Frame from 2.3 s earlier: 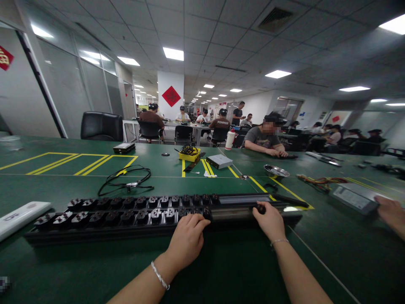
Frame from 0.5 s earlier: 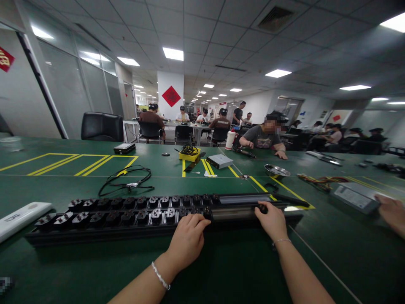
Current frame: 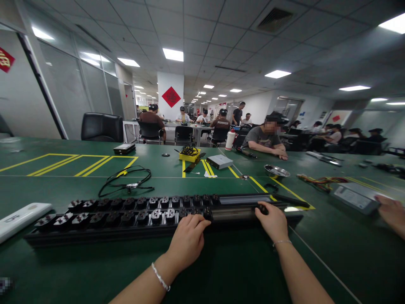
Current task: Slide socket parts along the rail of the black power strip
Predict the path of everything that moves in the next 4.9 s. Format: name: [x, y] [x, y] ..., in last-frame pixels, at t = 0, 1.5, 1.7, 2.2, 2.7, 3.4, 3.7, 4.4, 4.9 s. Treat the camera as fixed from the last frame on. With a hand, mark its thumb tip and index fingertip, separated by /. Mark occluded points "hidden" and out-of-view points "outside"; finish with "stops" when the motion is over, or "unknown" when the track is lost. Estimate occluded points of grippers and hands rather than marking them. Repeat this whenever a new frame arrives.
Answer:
right hand: [258, 208]/[258, 204] [260, 208]/[260, 203] [260, 208]/[261, 203] [261, 208]/[262, 203] [261, 208]/[264, 204] [261, 208]/[264, 205] [261, 208]/[264, 205] stops

